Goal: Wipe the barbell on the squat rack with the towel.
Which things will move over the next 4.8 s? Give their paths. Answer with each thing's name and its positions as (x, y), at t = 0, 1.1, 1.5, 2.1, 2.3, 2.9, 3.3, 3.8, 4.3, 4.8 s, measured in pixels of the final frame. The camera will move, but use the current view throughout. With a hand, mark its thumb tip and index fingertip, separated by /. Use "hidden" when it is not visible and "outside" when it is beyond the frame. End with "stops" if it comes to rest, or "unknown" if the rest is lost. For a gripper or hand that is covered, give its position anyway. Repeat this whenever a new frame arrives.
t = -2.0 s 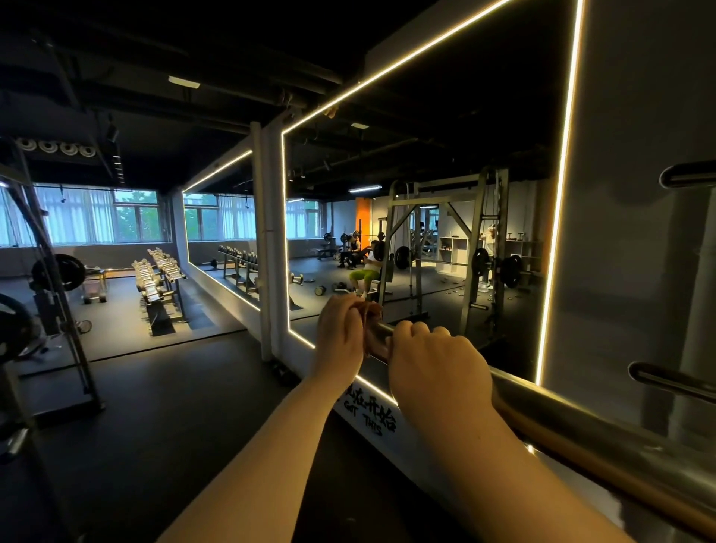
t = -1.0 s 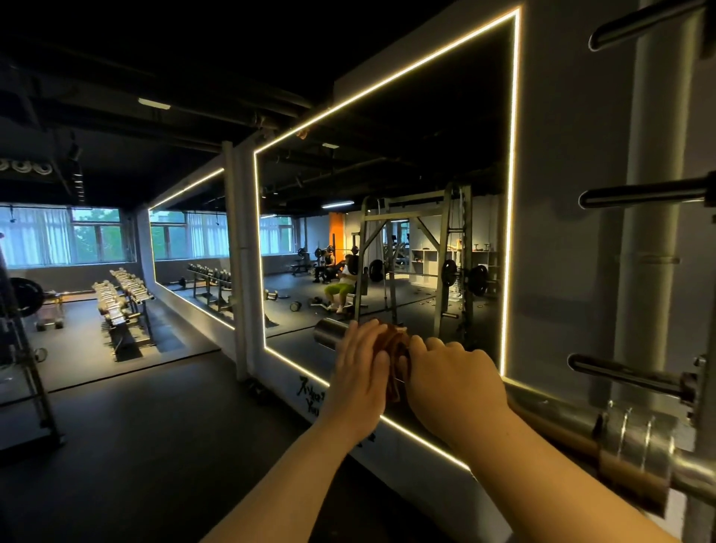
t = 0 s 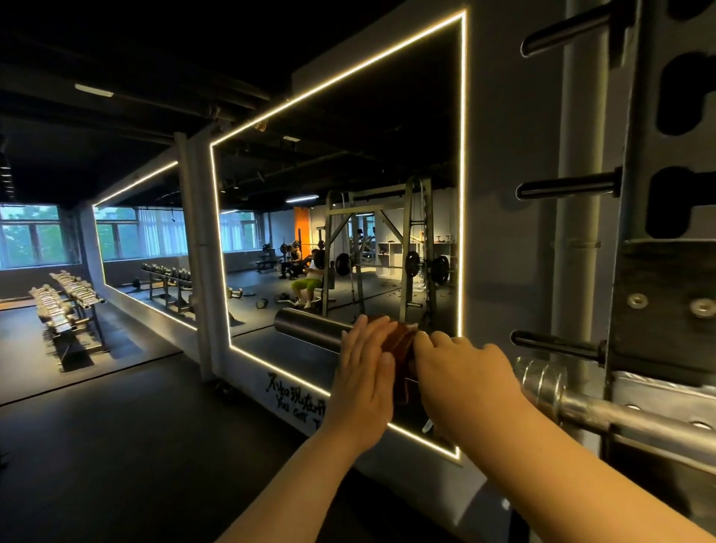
small reddish-brown towel: (405, 356) (520, 383) (625, 406) (663, 424) outside (708, 422) outside outside outside outside
left hand: (382, 351)/(391, 322) (494, 368)/(509, 343) (597, 373)/(627, 342) (633, 372)/(675, 351) (653, 395)/(688, 381) (685, 404)/outside (665, 407)/(711, 404) outside outside outside
right hand: (422, 385)/(419, 333) (524, 416)/(523, 363) (613, 410)/(595, 364) (707, 390)/(648, 347) outside outside/(709, 396) outside outside outside outside

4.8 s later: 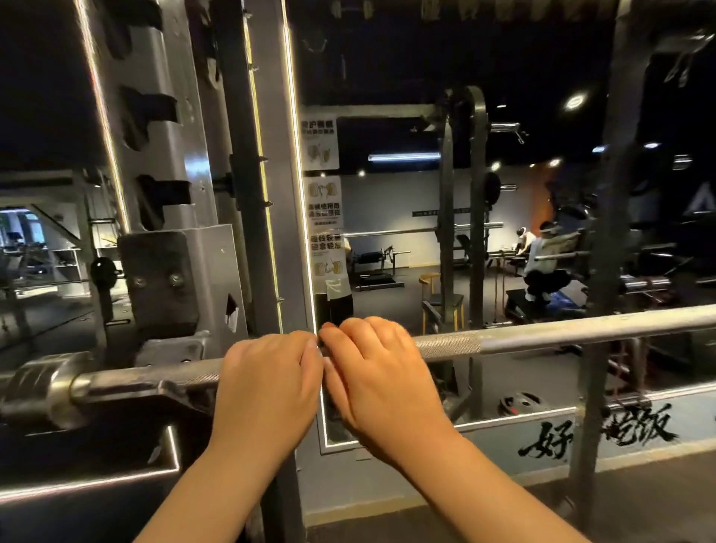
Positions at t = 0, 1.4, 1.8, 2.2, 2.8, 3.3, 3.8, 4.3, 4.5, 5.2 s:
small reddish-brown towel: (324, 349) (473, 346) (499, 341) (524, 336) (491, 346) (491, 354) (496, 348) (494, 351) (496, 348) (531, 339)
left hand: (311, 337)/(324, 356) (458, 321)/(448, 344) (455, 324)/(446, 344) (454, 322)/(447, 343) (454, 327)/(442, 345) (468, 308)/(459, 330) (460, 315)/(464, 338) (459, 332)/(479, 339) (461, 332)/(485, 335) (465, 321)/(472, 346)
right hand: (329, 357)/(330, 336) (483, 330)/(467, 322) (501, 337)/(486, 317) (532, 353)/(520, 309) (501, 324)/(480, 322) (490, 305)/(487, 327) (507, 307)/(495, 328) (508, 330)/(492, 326) (510, 319)/(498, 328) (552, 312)/(534, 326)

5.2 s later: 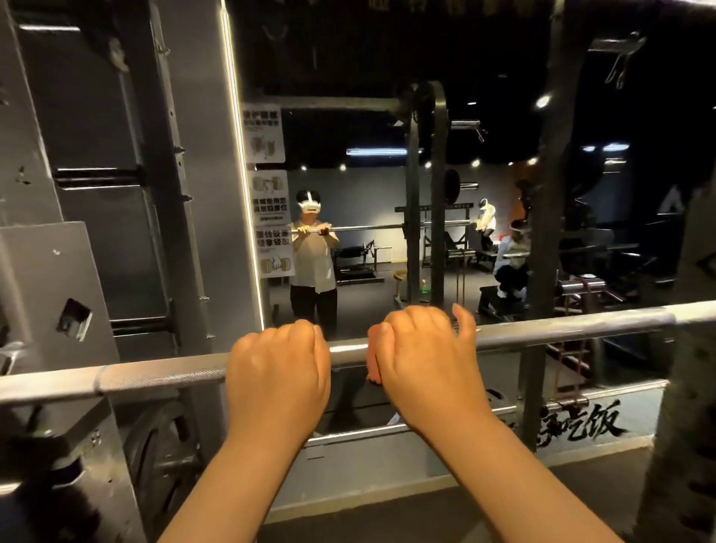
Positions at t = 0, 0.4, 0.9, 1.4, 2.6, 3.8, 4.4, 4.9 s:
small reddish-brown towel: (375, 354) (396, 350) (420, 335) (425, 328) (452, 339) (472, 336) (467, 331) (476, 330)
left hand: (309, 334)/(308, 361) (310, 332)/(312, 359) (339, 336)/(341, 348) (348, 335)/(350, 350) (372, 351)/(369, 336) (406, 344)/(403, 333) (422, 334)/(421, 329) (427, 331)/(424, 329)
right hand: (390, 325)/(388, 339) (407, 328)/(401, 339) (422, 349)/(423, 320) (423, 329)/(422, 327) (450, 348)/(446, 315) (479, 325)/(469, 323) (469, 340)/(464, 318) (480, 339)/(470, 316)

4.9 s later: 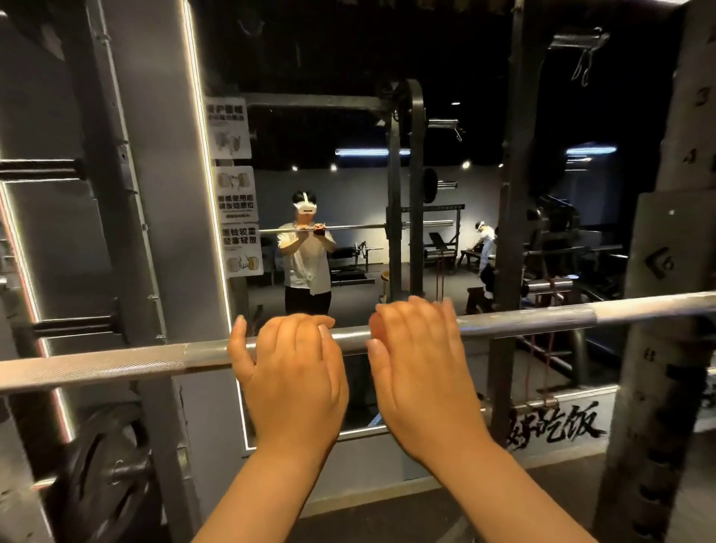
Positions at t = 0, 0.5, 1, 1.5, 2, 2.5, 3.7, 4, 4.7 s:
small reddish-brown towel: (378, 329) (414, 325) (403, 336) (329, 333) (274, 345) (324, 332) (382, 317) (368, 322) hidden
left hand: (320, 330)/(328, 328) (336, 333)/(339, 329) (339, 349)/(341, 317) (278, 354)/(288, 323) (196, 362)/(205, 327) (197, 353)/(221, 333) (316, 333)/(325, 325) (319, 333)/(326, 324) (343, 330)/(349, 326)
right hand: (378, 339)/(376, 313) (415, 338)/(411, 311) (408, 342)/(400, 320) (335, 351)/(337, 326) (271, 361)/(282, 322) (323, 334)/(320, 330) (384, 341)/(385, 319) (370, 329)/(372, 321) (385, 313)/(385, 326)

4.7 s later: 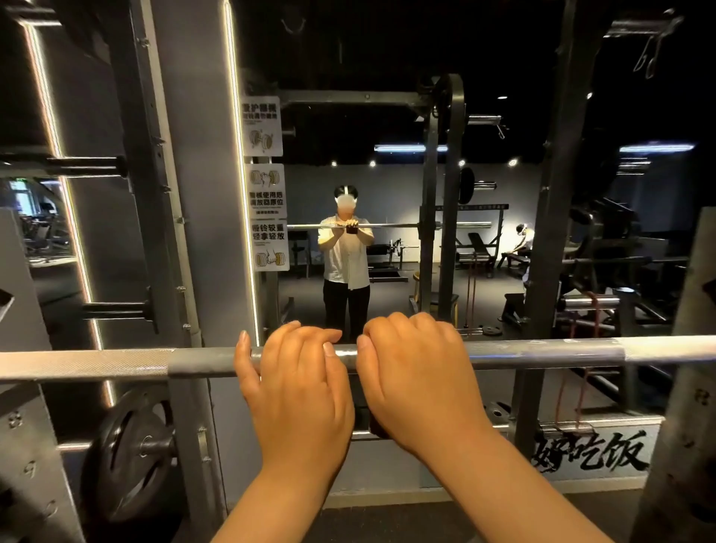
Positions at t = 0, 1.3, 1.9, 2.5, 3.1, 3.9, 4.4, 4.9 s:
small reddish-brown towel: hidden (438, 352) (450, 346) (452, 337) (486, 336) (523, 344) (532, 360) (539, 368)
left hand: (324, 347)/(336, 340) (351, 358)/(354, 334) (385, 357)/(385, 334) (402, 346)/(409, 340) (411, 350)/(412, 339) (434, 347)/(430, 338) (441, 344)/(440, 341) (464, 347)/(455, 340)
right hand: (370, 332)/(375, 344) (447, 339)/(441, 346) (454, 358)/(450, 341) (454, 340)/(446, 347) (492, 339)/(477, 334) (538, 344)/(518, 335) (529, 347)/(539, 354) (540, 347)/(559, 354)

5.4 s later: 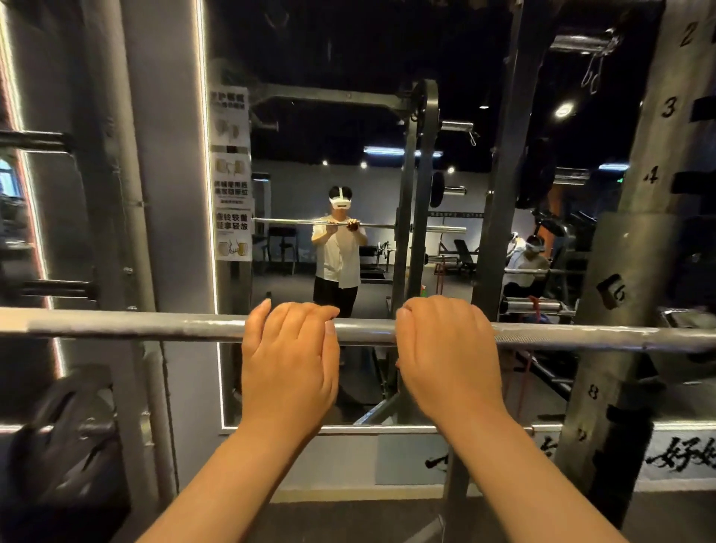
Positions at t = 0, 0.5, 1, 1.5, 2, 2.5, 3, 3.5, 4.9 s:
small reddish-brown towel: hidden hidden hidden (365, 320) (404, 330) (400, 322) (400, 322) hidden (230, 328)
left hand: (328, 322)/(332, 316) (318, 323)/(328, 313) (277, 326)/(289, 311) (271, 334)/(284, 310) (276, 324)/(286, 310) (311, 315)/(320, 315) (313, 320)/(319, 313) (270, 324)/(278, 309) (207, 325)/(221, 301)
right hand: (407, 317)/(409, 334) (402, 304)/(397, 330) (390, 307)/(391, 331) (368, 314)/(363, 336) (408, 339)/(403, 329) (403, 322)/(398, 330) (404, 323)/(399, 331) (336, 330)/(342, 323) (231, 342)/(244, 303)

